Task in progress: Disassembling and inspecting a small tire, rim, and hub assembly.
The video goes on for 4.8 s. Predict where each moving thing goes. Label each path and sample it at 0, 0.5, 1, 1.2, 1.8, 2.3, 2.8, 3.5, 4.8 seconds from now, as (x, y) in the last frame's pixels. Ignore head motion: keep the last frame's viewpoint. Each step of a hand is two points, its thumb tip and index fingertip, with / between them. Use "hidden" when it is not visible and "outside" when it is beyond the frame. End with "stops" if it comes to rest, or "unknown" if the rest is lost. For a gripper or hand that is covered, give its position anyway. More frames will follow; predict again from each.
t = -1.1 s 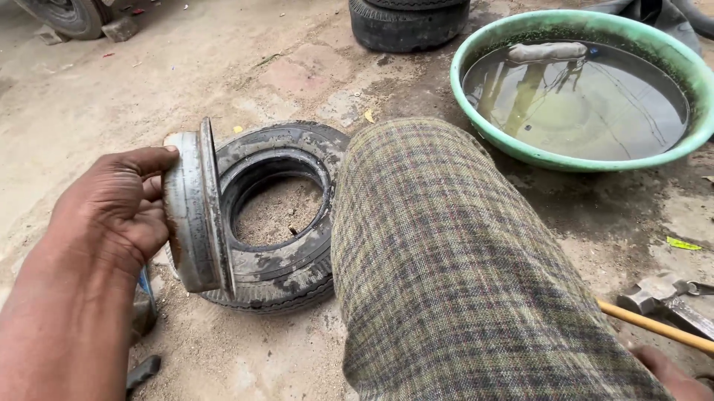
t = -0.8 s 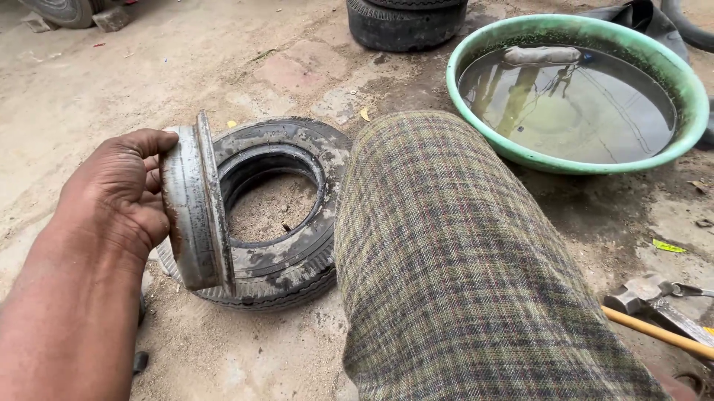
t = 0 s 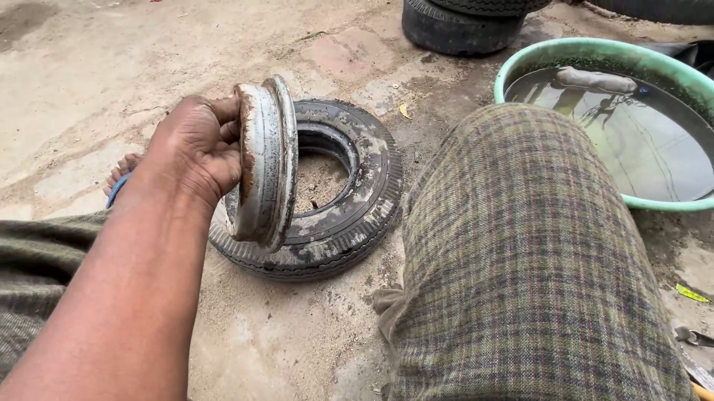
rusty metal wheel rim half: (266, 162) (273, 142) (303, 142) (318, 139) (317, 133) (309, 135) (314, 136) stops
flat rusty metal scraper: hidden hidden (332, 43) (373, 42) (349, 88) (345, 93) (337, 83) (345, 87) (346, 90)
left hand: (233, 96)/(248, 97) (272, 107)/(281, 107) (272, 92)/(259, 105) (298, 82)/(276, 112) (307, 67)/(286, 86) (291, 72)/(279, 91) (305, 69)/(295, 96) stops

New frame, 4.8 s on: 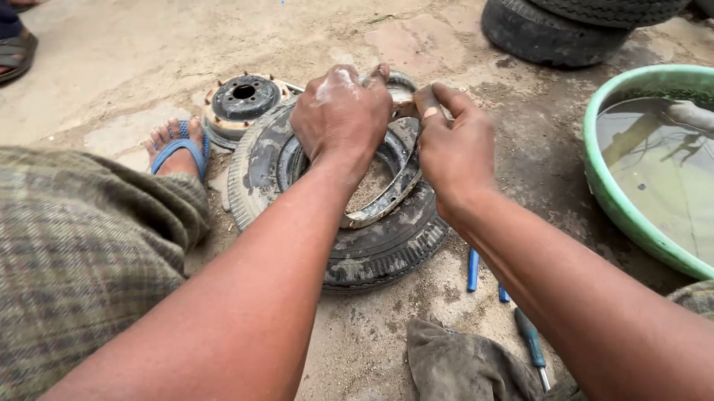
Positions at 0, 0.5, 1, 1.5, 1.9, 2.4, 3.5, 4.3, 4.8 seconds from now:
rusty metal wheel rim half: (375, 150) (373, 143) (363, 147) (356, 145) (357, 144) (351, 144) (358, 154) (355, 148) (328, 112)
flat rusty metal scraper: (427, 106) (439, 107) (417, 98) (430, 107) (439, 113) (419, 104) (521, 304) stops
left hand: (381, 68)/(357, 91) (356, 61)/(348, 60) (354, 67)/(348, 73) (333, 78)/(337, 74) (334, 70)/(334, 69) (330, 76)/(323, 64) (368, 73)/(368, 109) (310, 133)/(286, 103) (276, 135)/(269, 136)
right hand: (420, 96)/(432, 83) (442, 113)/(437, 98) (412, 110)/(421, 80) (409, 98)/(394, 87) (442, 125)/(437, 133) (411, 106)/(395, 113) (504, 112)/(498, 153) (338, 120)/(336, 72) (396, 114)/(405, 128)

